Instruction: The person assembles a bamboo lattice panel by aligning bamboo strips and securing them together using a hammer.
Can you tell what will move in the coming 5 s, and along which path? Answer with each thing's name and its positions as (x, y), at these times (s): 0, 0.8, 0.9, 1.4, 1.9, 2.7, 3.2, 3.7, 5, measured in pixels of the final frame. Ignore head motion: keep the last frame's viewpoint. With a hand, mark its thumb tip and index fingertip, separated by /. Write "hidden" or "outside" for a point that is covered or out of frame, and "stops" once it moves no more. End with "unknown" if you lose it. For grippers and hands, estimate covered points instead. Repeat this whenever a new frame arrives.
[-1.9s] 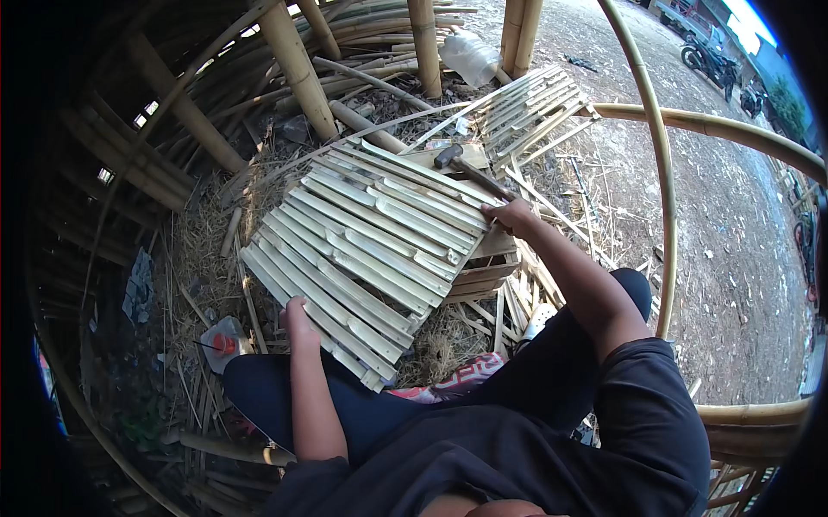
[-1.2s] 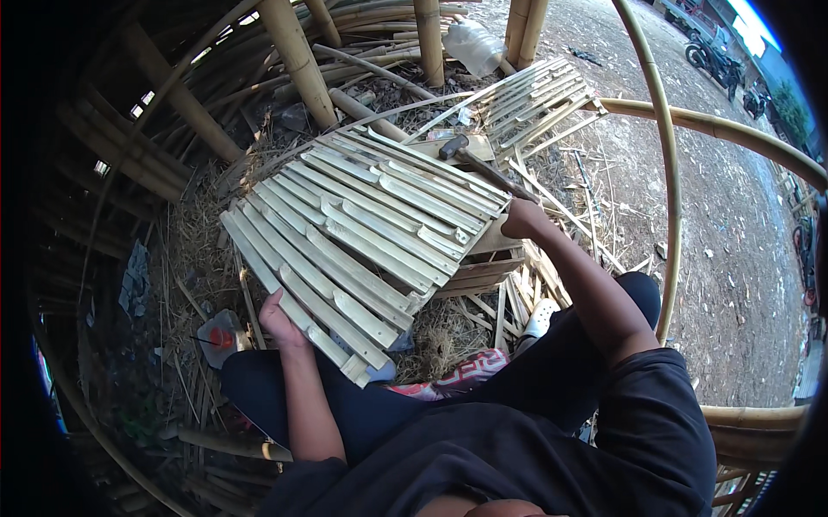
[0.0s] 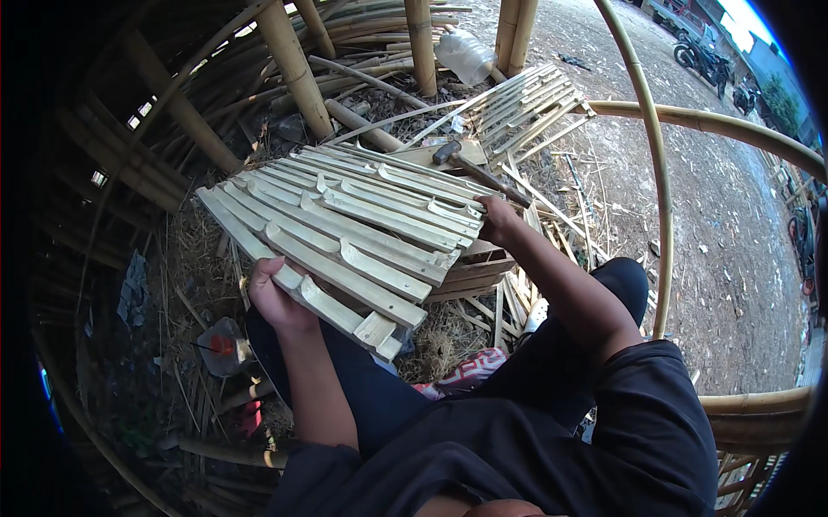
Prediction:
slatted bamboo panel: (352, 233) (353, 120) (362, 117) (352, 134) (302, 170) (296, 193) (311, 213) (319, 214) (303, 236)
left hand: (270, 269)/(280, 217) (213, 132)/(221, 118) (211, 123)/(231, 111) (210, 147)/(204, 138) (146, 220)/(146, 200) (136, 273)/(160, 261) (150, 288)/(175, 281) (164, 290)/(195, 281) (170, 275)/(208, 252)
right hand: (474, 197)/(463, 201) (558, 128)/(534, 145) (553, 139)/(542, 149) (514, 151)/(510, 138) (499, 141)/(492, 134) (466, 142)/(462, 127) (467, 178)/(455, 152) (468, 185)/(457, 175) (605, 330)/(600, 342)

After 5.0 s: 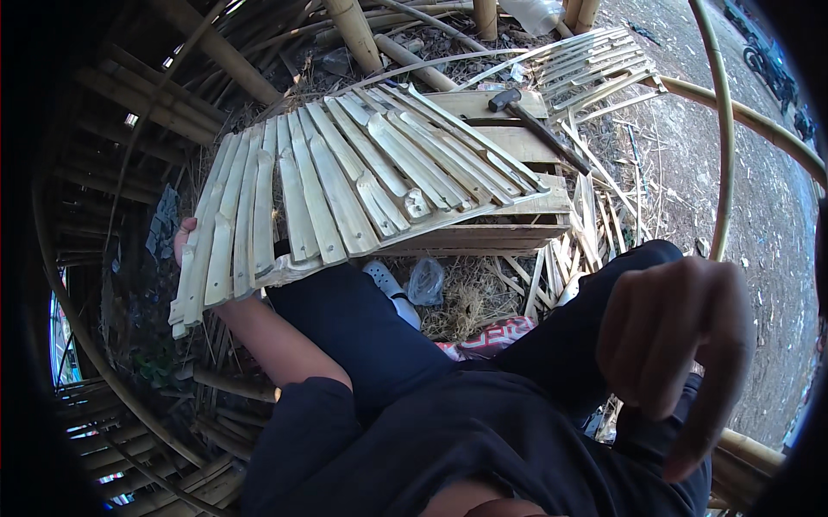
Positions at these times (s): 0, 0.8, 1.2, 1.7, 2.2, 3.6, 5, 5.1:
slatted bamboo panel: (339, 178) (324, 187) (320, 182) (312, 107) (252, 41) (333, 51) (386, 70) (380, 72)
left hand: (189, 223)/(231, 196) (198, 217)/(228, 185) (204, 215)/(231, 179) (210, 188)/(228, 157) (221, 177)/(245, 130) (440, 231)/(477, 236) (241, 137)/(218, 134) (235, 140)/(212, 136)
right hand: (662, 398)/(654, 417) (447, 188)/(428, 208) (435, 162)/(431, 187) (424, 15)/(419, 27) unknown

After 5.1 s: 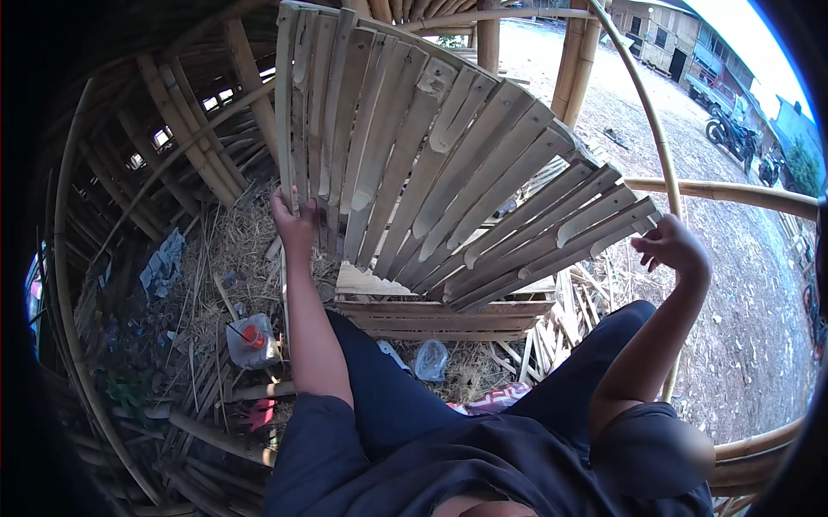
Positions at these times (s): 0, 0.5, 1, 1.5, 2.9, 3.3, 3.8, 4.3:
slatted bamboo panel: (433, 174) (427, 183) (412, 211) (386, 251) (415, 245) (412, 234) (419, 224) (425, 214)
left hand: (315, 195)/(290, 185) (314, 198)/(294, 186) (294, 188)/(255, 168) (245, 171)/(230, 127) (280, 175)/(258, 137) (264, 155)/(268, 113) (264, 141)/(279, 107) (310, 120)/(300, 88)
right hand: (634, 243)/(640, 237) (525, 290)/(524, 285) (511, 300)/(513, 293) (486, 329)/(487, 308) (501, 306)/(502, 300) (503, 298)/(501, 293) (506, 294)/(503, 292) (507, 292)/(504, 291)

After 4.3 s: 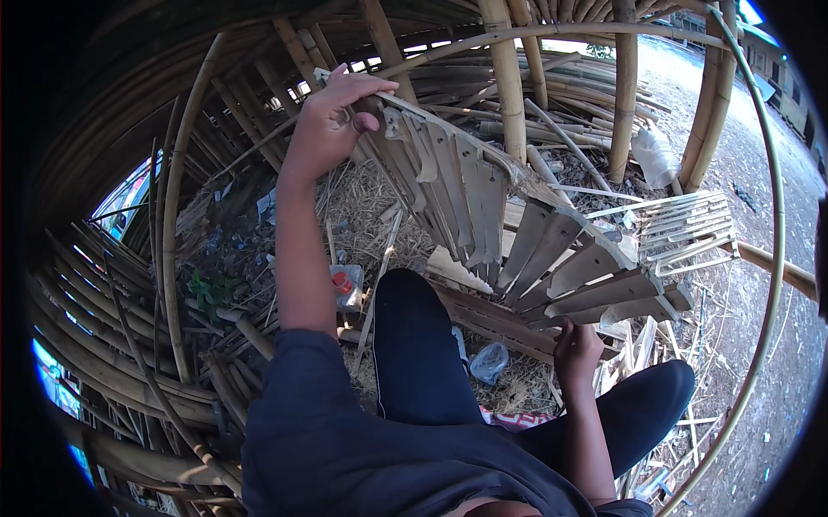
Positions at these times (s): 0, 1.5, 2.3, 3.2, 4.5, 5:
slatted bamboo panel: (498, 220) (545, 161) (568, 232) (561, 267) (556, 271) (549, 269)
wooden-handled hammer: hidden hidden hidden hidden (707, 208) (537, 213)
left hand: (391, 116)/(391, 85) (378, 87)/(375, 55) (476, 261)/(471, 249) (469, 265)/(466, 258) (468, 260)/(475, 266) (453, 288)/(448, 295)
right hand: (570, 322)/(568, 320) (690, 213)/(694, 233) (608, 129)/(622, 134) (653, 295)/(647, 302) (705, 272)/(710, 275) (563, 273)/(565, 279)

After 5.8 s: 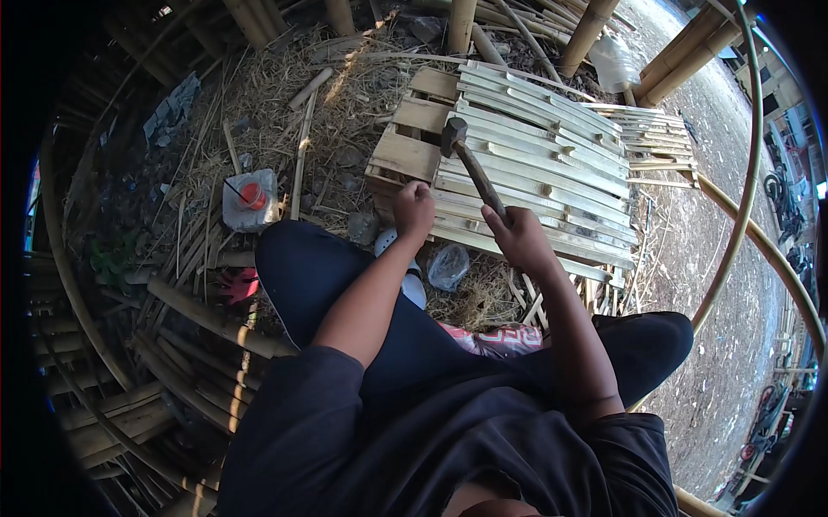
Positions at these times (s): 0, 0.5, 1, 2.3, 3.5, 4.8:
wooden-handled hammer: (475, 172) (463, 176) (467, 176) (608, 164) (567, 180) (567, 180)
single bamboo strip: hidden hidden hidden (520, 240) (526, 212) (535, 200)
left hand: (422, 181)/(427, 188) (400, 177)/(418, 192) (404, 177)/(416, 189) (427, 229)/(424, 215) (473, 189)/(469, 171) (476, 175)/(472, 142)
right hand: (484, 213)/(499, 237) (475, 211)/(492, 239) (476, 208)/(492, 234) (613, 201)/(616, 229) (532, 227)/(542, 225) (539, 220)/(552, 222)

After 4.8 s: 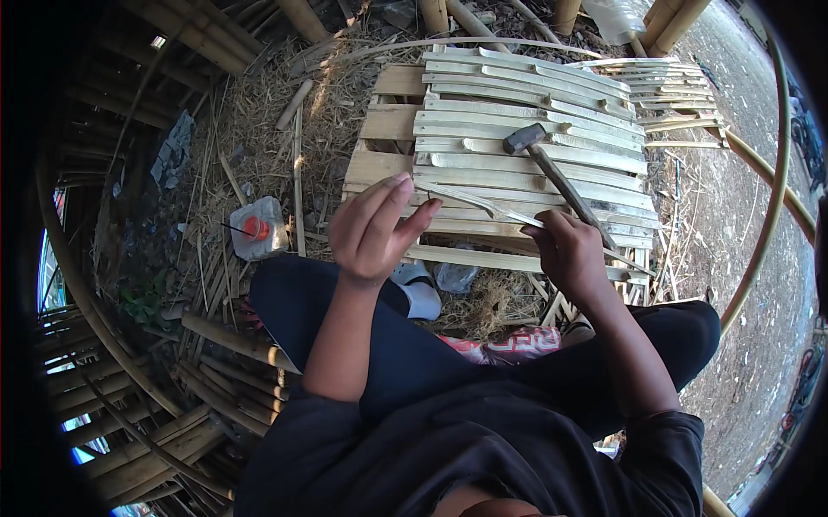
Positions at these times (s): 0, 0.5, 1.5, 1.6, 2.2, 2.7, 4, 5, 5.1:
left hand: (428, 200)/(403, 172) (418, 197)/(414, 184) (432, 204)/(434, 218) (431, 205)/(433, 218) (429, 209)/(435, 223) (430, 220)/(439, 229) (432, 211)/(419, 242) (423, 201)/(416, 165) (421, 200)/(418, 166)
right hand: (527, 230)/(544, 230) (525, 232)/(544, 233) (542, 232)/(536, 219) stops

